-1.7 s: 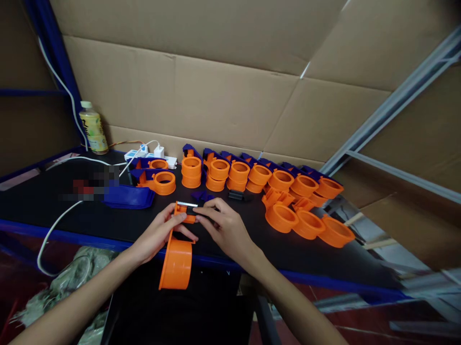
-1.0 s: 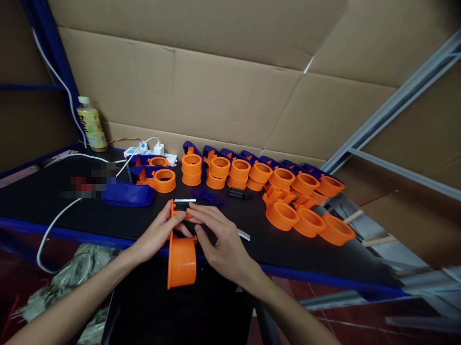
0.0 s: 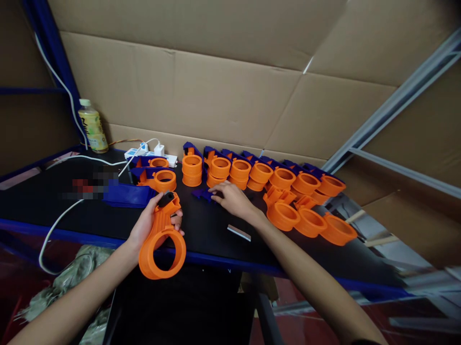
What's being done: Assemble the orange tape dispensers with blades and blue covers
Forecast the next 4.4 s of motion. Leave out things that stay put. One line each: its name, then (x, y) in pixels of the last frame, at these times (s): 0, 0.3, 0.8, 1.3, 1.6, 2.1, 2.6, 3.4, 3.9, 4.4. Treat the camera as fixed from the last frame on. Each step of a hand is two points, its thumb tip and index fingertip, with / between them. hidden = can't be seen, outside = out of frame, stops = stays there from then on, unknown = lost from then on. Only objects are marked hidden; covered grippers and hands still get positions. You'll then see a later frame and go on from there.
orange tape dispenser body: (163, 245) (164, 246) (168, 246) (171, 246) (160, 250) (163, 252) (164, 256) (168, 265) (166, 279) (139, 289)
serrated metal blade: (173, 196) (172, 196) (170, 196) (169, 196) (171, 196) (174, 197) (177, 201) (177, 205) hidden hidden
black roller: (166, 199) (167, 200) (173, 201) (173, 200) (173, 201) (177, 203) (180, 207) (175, 212) (168, 219) (157, 226)
small blue side cap: (199, 194) (205, 195) (192, 201) (189, 206) (187, 207) (185, 208) (185, 209) (184, 218) (180, 223) (168, 228)
left hand: (166, 194)/(178, 202) (163, 193)/(178, 202) (172, 199)/(182, 198) (172, 200)/(183, 204) (171, 198)/(183, 208) (174, 200)/(181, 219) (181, 204)/(185, 216) (180, 221)/(184, 208) (151, 226)/(172, 209) (135, 230)/(175, 215)
right hand: (214, 197)/(210, 193) (216, 197)/(212, 194) (200, 208)/(196, 201) (191, 212)/(190, 204) (191, 216)/(187, 195) (192, 216)/(184, 201) (194, 219)/(186, 203) (194, 227)/(183, 212) (191, 186)/(181, 185) (140, 186)/(141, 187)

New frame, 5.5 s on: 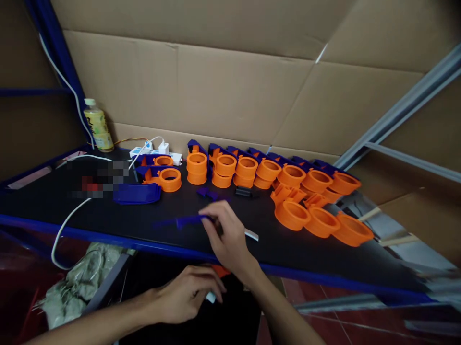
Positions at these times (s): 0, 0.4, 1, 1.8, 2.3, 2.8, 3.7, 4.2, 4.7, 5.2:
orange tape dispenser body: (216, 271) hidden hidden hidden (222, 218) (237, 198) (221, 243) (173, 269) (177, 280) (180, 278)
serrated metal blade: (210, 297) (204, 293) (177, 282) (195, 331) hidden hidden (206, 210) (206, 209) (201, 208) (208, 206)
black roller: hidden hidden hidden hidden hidden hidden hidden (189, 211) (196, 231) (199, 229)
small blue side cap: hidden hidden hidden hidden hidden hidden hidden (198, 219) (206, 241) (209, 240)
large blue cover: (184, 221) (221, 308) hidden hidden (219, 172) (217, 170) (249, 193) (239, 211) hidden hidden
left hand: (211, 294)/(222, 305) (208, 289)/(219, 288) (187, 272)/(191, 267) (207, 318)/(215, 292) (204, 218)/(209, 217) (206, 208)/(213, 196) (188, 208)/(197, 202) (179, 205)/(202, 203) (188, 227)/(206, 218) (191, 222)/(204, 209)
right hand: (208, 222)/(202, 219) (226, 284)/(219, 283) unknown

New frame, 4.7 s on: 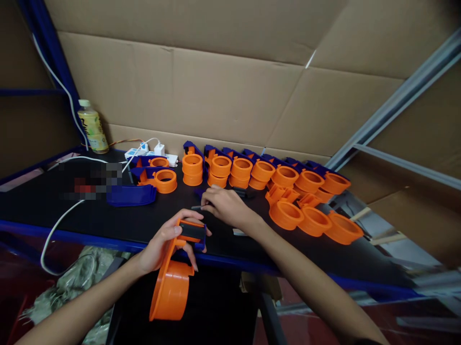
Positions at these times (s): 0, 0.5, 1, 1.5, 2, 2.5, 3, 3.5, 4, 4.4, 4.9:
orange tape dispenser body: (171, 280) (174, 279) (176, 281) (175, 286) (174, 286) (174, 275) (184, 267) (198, 235) (199, 235) (202, 246) (199, 249)
serrated metal blade: (197, 208) (203, 206) (192, 224) (188, 227) (188, 222) (183, 220) (175, 205) (194, 182) hidden hidden hidden
black roller: (192, 231) (195, 229) (197, 234) (198, 238) (194, 230) (186, 218) (175, 212) (196, 189) (192, 197) (189, 204) (184, 215)
small blue side cap: (202, 241) (204, 240) (204, 245) (202, 242) (200, 239) (192, 220) (190, 213) (207, 192) (193, 192) (195, 213) (192, 231)
large blue cover: hidden hidden hidden (250, 221) (242, 214) (237, 210) (246, 206) (220, 254) (236, 227) (220, 226) (223, 235)
left hand: (183, 227)/(202, 218) (186, 222)/(199, 210) (193, 231)/(202, 213) (192, 233)/(203, 217) (189, 222)/(199, 210) (182, 211)/(188, 205) (183, 211)/(180, 201) (195, 187)/(193, 172) (193, 196)/(200, 192) (192, 218)/(194, 197) (194, 228)/(191, 200)
right hand: (205, 206)/(204, 205) (210, 213)/(197, 203) (202, 226)/(197, 224) (189, 229)/(189, 227) (195, 214)/(190, 209) (238, 219)/(238, 204) (242, 204)/(245, 201) (217, 229)/(205, 217) (238, 216)/(236, 193) (225, 229)/(215, 198) (223, 245)/(217, 210)

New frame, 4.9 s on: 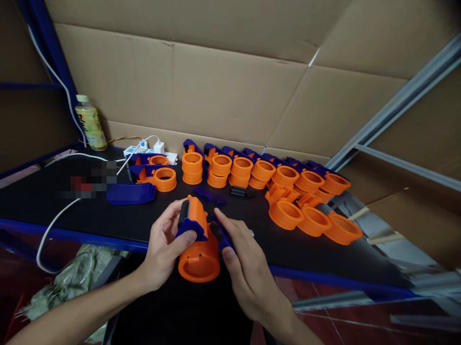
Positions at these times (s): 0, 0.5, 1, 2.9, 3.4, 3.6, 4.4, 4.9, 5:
orange tape dispenser body: (199, 249) (202, 240) (201, 236) (410, 222) (385, 237) (380, 237) (367, 233) stops
orange tape dispenser body: (341, 227) (341, 227) (341, 227) (341, 227) (341, 227) (341, 227) (351, 219) (247, 241) (205, 245)
black roller: (183, 214) (186, 219) (186, 233) hidden hidden hidden hidden hidden hidden
small blue side cap: (191, 230) (194, 239) (195, 257) hidden hidden hidden hidden hidden hidden
large blue cover: (223, 235) (218, 233) (218, 240) (387, 192) (356, 215) (350, 213) (352, 213) stops
left hand: (194, 228)/(191, 199) (199, 239)/(194, 202) (218, 266)/(200, 210) (205, 227)/(206, 208) (203, 227)/(209, 223) (204, 227)/(209, 223) (204, 229)/(210, 227) (203, 220)/(210, 197) (196, 211)/(207, 200)
right hand: (222, 245)/(217, 209) (216, 250)/(219, 205) (215, 262)/(214, 215) (384, 209)/(407, 200) (376, 224)/(372, 216) (366, 219)/(363, 213) (338, 225)/(334, 205) (243, 265)/(249, 215) (211, 284)/(215, 224)

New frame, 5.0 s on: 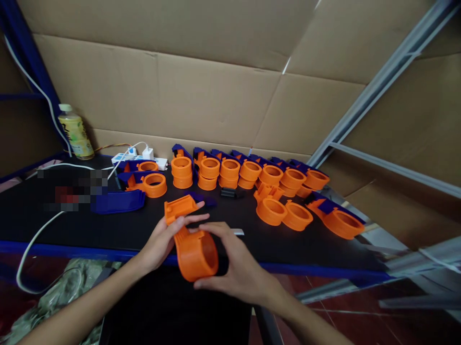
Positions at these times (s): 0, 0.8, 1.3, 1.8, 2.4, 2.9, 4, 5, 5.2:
orange tape dispenser body: (192, 246) (171, 254) (170, 255) (175, 255) (177, 256) (173, 252) (179, 255) (172, 254) (169, 254)
serrated metal blade: hidden hidden (231, 232) (195, 200) (192, 205) (180, 202) (182, 203) (175, 201) (172, 200)
black roller: (228, 193) (228, 193) (228, 193) hidden hidden hidden (187, 208) (174, 207) (173, 205)
left hand: (185, 214)/(197, 202) (178, 203)/(190, 209) (179, 204)/(188, 209) (182, 206)/(190, 209) (185, 206)/(191, 209) (178, 204)/(184, 206) (183, 207)/(182, 208) (179, 208)/(179, 204) (176, 206)/(181, 204)
right hand: (202, 285)/(204, 225) (232, 232)/(226, 233) (226, 232)/(222, 233) (199, 201)/(191, 190) (193, 206)/(189, 205) (215, 188)/(210, 184) (198, 214)/(189, 212) (195, 230)/(174, 222) (200, 230)/(176, 226)

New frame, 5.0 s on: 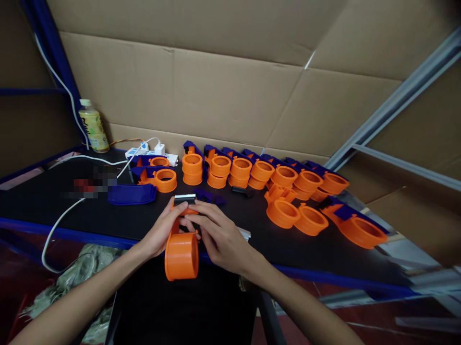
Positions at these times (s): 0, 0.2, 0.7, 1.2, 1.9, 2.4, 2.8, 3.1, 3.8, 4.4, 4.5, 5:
orange tape dispenser body: (181, 248) (179, 247) (175, 246) (180, 246) (177, 248) (179, 255) (180, 257) (193, 257) (190, 238) (148, 255) (153, 264) (154, 263)
serrated metal blade: (185, 196) (183, 196) (180, 194) (182, 196) (184, 198) (184, 201) (184, 201) (188, 199) (174, 197) (158, 195) (166, 208) (168, 210)
black roller: (185, 202) (184, 201) (183, 200) (185, 200) (187, 203) (184, 207) (184, 207) (189, 205) (172, 199) hidden hidden hidden
small blue side cap: (200, 193) (200, 193) (200, 193) (205, 195) (196, 204) (197, 208) (197, 209) (201, 206) (183, 203) hidden hidden hidden
left hand: (189, 203)/(189, 200) (186, 202)/(190, 200) (182, 199)/(194, 208) (186, 200)/(188, 199) (188, 203)/(188, 205) (194, 212)/(191, 207) (196, 213)/(192, 207) (185, 211)/(194, 202) (171, 204)/(177, 197) (135, 196)/(170, 205) (141, 212)/(174, 225) (147, 215)/(179, 227)
right hand: (204, 226)/(185, 217) (209, 226)/(187, 221) (206, 201)/(203, 191) (202, 190)/(198, 188) (188, 217)/(196, 199) (189, 230)/(197, 205) (191, 230)/(198, 205) (193, 225)/(200, 204) (193, 230)/(191, 229) (153, 174)/(159, 177) (144, 177)/(144, 178) (143, 177)/(142, 180)

